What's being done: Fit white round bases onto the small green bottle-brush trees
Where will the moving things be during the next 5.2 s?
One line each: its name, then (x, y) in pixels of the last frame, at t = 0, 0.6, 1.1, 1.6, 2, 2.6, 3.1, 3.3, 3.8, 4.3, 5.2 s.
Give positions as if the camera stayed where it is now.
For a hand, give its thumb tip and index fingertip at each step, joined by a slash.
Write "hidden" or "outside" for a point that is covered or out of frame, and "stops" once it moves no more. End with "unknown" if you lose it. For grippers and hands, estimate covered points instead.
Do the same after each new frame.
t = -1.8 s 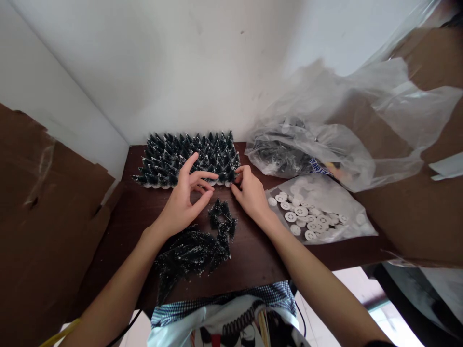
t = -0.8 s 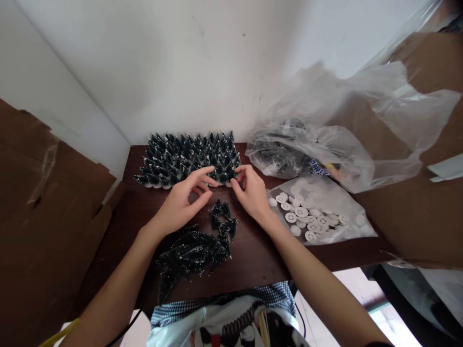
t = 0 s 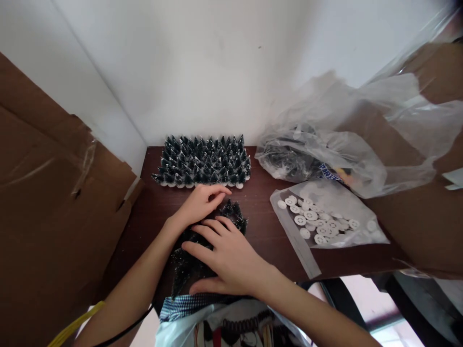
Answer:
pile of small green bottle-brush trees: (203, 246) (224, 235) (233, 232) (249, 229) stops
white round base: hidden hidden hidden hidden hidden hidden (293, 199) (290, 202) (291, 204) (268, 202) (254, 205)
left hand: (224, 194)/(232, 195) (223, 192)/(228, 192) (228, 197)/(234, 197) (238, 218)/(242, 206) (240, 224)/(247, 212) (244, 248)/(256, 222) (231, 235)/(241, 230) (231, 232)/(237, 231) (241, 244)/(243, 229) (237, 235)/(240, 234) (240, 220)/(245, 218)
right hand: (185, 296)/(184, 247) (214, 250)/(208, 229) (229, 251)/(231, 219) (336, 233)/(339, 228) (388, 231)/(377, 254) (287, 218)/(279, 207) (290, 211)/(281, 199) (294, 208)/(281, 201) (294, 206)/(284, 199) (266, 204)/(269, 197) (254, 205)/(259, 198)

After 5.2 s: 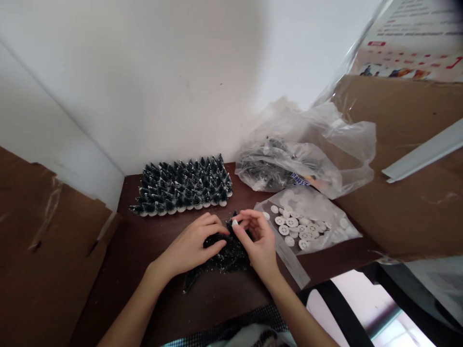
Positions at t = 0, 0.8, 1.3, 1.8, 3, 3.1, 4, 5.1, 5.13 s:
small green bottle-brush tree: hidden hidden hidden (219, 243) (215, 222) (216, 220) (222, 222) (225, 225) (225, 225)
left hand: (225, 241)/(230, 238) (216, 245)/(233, 238) (214, 246)/(228, 245) (213, 246)/(231, 239) (213, 224)/(226, 207) (215, 222)/(225, 207) (223, 227)/(227, 218) stops
right hand: (236, 224)/(241, 215) (237, 224)/(240, 217) (237, 224)/(239, 218) (237, 224)/(239, 217) (235, 225)/(235, 221) (233, 227)/(233, 224) (236, 227)/(242, 216) (234, 229)/(237, 221) (234, 229)/(237, 221)

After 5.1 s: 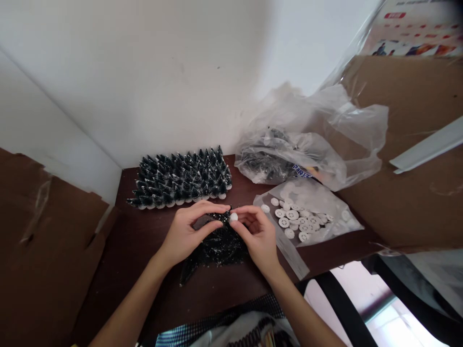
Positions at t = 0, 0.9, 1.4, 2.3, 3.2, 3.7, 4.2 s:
white round base: (234, 218) (223, 228) (232, 202) (233, 192) stops
small green bottle-brush tree: (222, 218) (225, 213) (238, 193) (235, 186) (229, 184) stops
left hand: (221, 221)/(228, 212) (221, 221)/(219, 208) (213, 212)/(222, 205) (209, 206)/(218, 202) (207, 204)/(216, 206) stops
right hand: (232, 221)/(235, 213) (218, 233)/(228, 203) (230, 203)/(238, 177) (237, 193)/(231, 179) (243, 185)/(241, 183) (236, 202)/(221, 207) (239, 199)/(227, 205)

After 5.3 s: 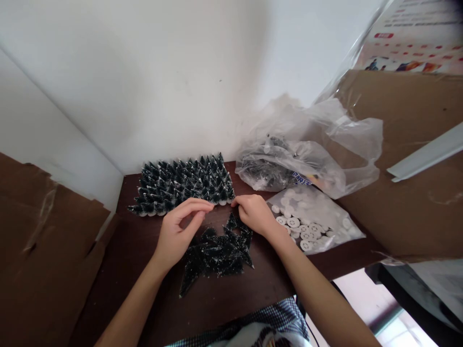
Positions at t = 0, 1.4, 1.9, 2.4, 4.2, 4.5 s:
large translucent plastic bag: (306, 149) (306, 149) (306, 149) (306, 149) (295, 152) (305, 147)
bunch of larger frosted green trees: hidden hidden hidden hidden (261, 146) (284, 129)
right hand: (242, 205)/(231, 207) (238, 209)/(228, 212) (238, 210)/(227, 215) (331, 160)/(317, 160) (262, 144)/(261, 145) (294, 120)/(290, 126)

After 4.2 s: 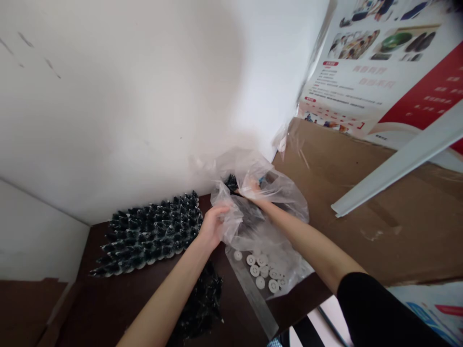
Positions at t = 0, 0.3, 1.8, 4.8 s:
large translucent plastic bag: (257, 195) (262, 194) (261, 205) (251, 203)
bunch of larger frosted green trees: (231, 183) (247, 171) (77, 343) (93, 327)
left hand: (231, 210)/(232, 204) (234, 203)/(234, 199) outside/(41, 340) (225, 234)/(221, 208)
right hand: (232, 182)/(232, 181) (254, 165)/(252, 167) outside/(81, 316) unknown

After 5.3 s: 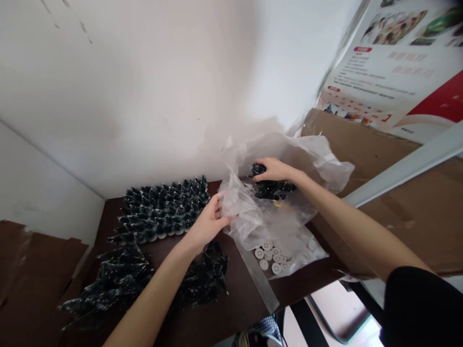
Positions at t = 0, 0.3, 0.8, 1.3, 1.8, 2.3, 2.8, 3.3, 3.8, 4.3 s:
bunch of larger frosted green trees: (260, 174) (267, 186) (259, 192) (271, 179) (273, 168) (272, 164) (277, 166) (282, 167) (248, 213) (167, 288)
left hand: (236, 214)/(232, 192) (238, 215)/(234, 193) (240, 224)/(238, 198) (238, 225)/(236, 202) (238, 215)/(222, 187) (232, 209)/(220, 183) (230, 213)/(233, 187) (230, 213)/(243, 191) (188, 216)/(198, 192) (131, 251)/(137, 229)
right hand: (254, 180)/(252, 168) (265, 202)/(266, 177) (260, 203)/(258, 186) (268, 184)/(267, 175) (266, 161)/(269, 155) (268, 152)/(270, 154) (277, 151)/(279, 157) (285, 148)/(284, 163) (242, 203)/(235, 203) (170, 312)/(148, 264)

